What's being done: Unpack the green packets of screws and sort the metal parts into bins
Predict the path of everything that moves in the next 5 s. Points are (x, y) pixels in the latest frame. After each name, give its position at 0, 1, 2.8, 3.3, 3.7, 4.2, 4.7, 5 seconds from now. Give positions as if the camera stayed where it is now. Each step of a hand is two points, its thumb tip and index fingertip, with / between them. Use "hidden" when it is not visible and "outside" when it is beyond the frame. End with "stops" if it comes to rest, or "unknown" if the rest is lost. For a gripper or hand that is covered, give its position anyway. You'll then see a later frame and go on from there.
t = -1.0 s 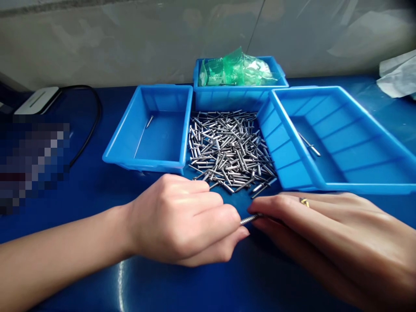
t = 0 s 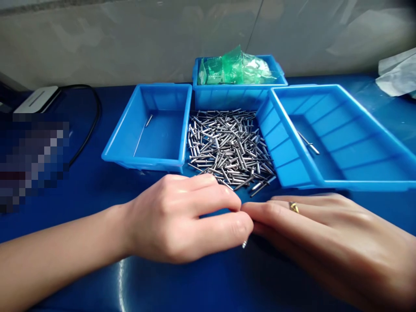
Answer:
silver threaded screw: (246, 240) (245, 215) (251, 229) (247, 220) (249, 219) (242, 235) (247, 216) (251, 221)
left hand: (244, 221)/(240, 231) (238, 204)/(215, 220) (244, 214)/(234, 234) (232, 211)/(211, 230) (260, 228)/(234, 220) (244, 219)/(231, 230) (238, 206)/(220, 220) (241, 221)/(234, 231)
right hand: (262, 217)/(257, 249) (266, 219)/(275, 251) unknown

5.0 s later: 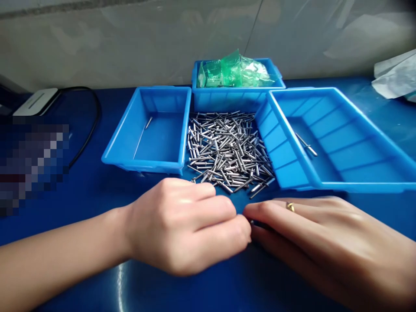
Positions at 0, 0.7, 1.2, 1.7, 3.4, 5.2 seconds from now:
silver threaded screw: (251, 223) (245, 211) (244, 214) (247, 213) (252, 235) (170, 116)
left hand: (241, 223)/(234, 233) (236, 199)/(214, 217) (225, 202)/(211, 223) (231, 208)/(221, 224) (226, 212)/(227, 224) (149, 111)/(144, 152)
right hand: (255, 214)/(259, 252) (269, 209)/(271, 250) (259, 216)/(266, 251) (266, 210)/(262, 250) (253, 234)/(272, 262) (237, 253)/(240, 227)

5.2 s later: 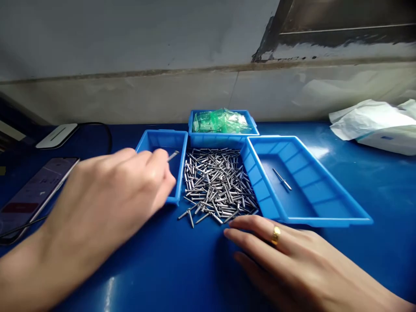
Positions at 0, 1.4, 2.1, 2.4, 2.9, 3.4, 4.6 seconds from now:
silver threaded screw: (172, 156) (175, 170) stops
silver threaded screw: hidden hidden hidden (207, 254) hidden hidden (241, 270)
left hand: (158, 161)/(150, 187) (198, 223)/(206, 226) (231, 256)/(223, 239) (237, 274)/(228, 253) (225, 264)/(227, 264) (222, 267)/(223, 296) (238, 266)/(226, 268)
right hand: (229, 287)/(232, 259) (244, 250)/(229, 265) (245, 244)/(230, 269) (248, 251)/(229, 273) (241, 240)/(234, 270) (245, 259)/(242, 285) (231, 288)/(240, 271)

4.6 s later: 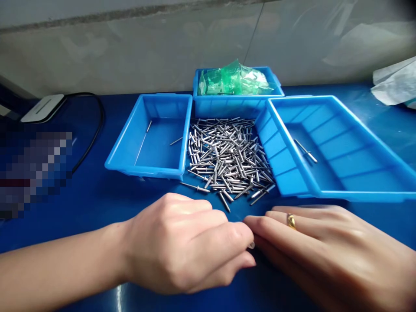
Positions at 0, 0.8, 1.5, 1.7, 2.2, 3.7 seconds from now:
silver threaded screw: (251, 244) (242, 233) (247, 230) (247, 240) (247, 233) (247, 224)
left hand: (253, 244)/(235, 243) (221, 214)/(214, 237) (235, 219)/(227, 238) (239, 222)/(236, 244) (235, 217)/(232, 240) (257, 236)/(222, 241)
right hand: (238, 260)/(247, 244) (266, 232)/(272, 275) (264, 229)/(265, 267) (267, 224)/(264, 260) (255, 235)/(265, 262) (257, 238)/(278, 281)

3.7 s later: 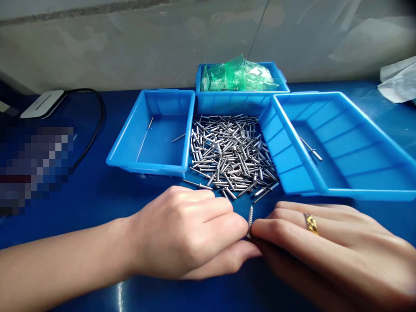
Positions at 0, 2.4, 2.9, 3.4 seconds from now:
silver threaded screw: (250, 222) (250, 238) (250, 233) (249, 239)
left hand: (261, 234)/(224, 239) (228, 215)/(220, 237) (247, 224)/(235, 232) (238, 220)/(235, 239)

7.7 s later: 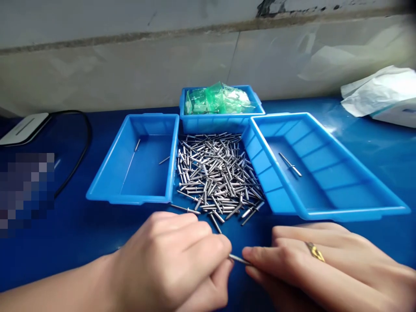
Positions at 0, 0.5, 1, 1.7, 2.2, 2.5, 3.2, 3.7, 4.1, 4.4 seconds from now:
silver threaded screw: (239, 259) (249, 260) (194, 198) (145, 143) stops
silver blind rivet: (186, 209) (186, 209) (186, 209) hidden hidden hidden (234, 254) stops
left hand: (208, 238)/(208, 269) (247, 257)/(242, 256) (156, 165)/(183, 147) (210, 234)/(205, 234) (223, 248)/(220, 255) (229, 261)/(224, 262) (223, 240)/(194, 264) (210, 237)/(192, 269) (218, 236)/(196, 265) (221, 238)/(197, 265)

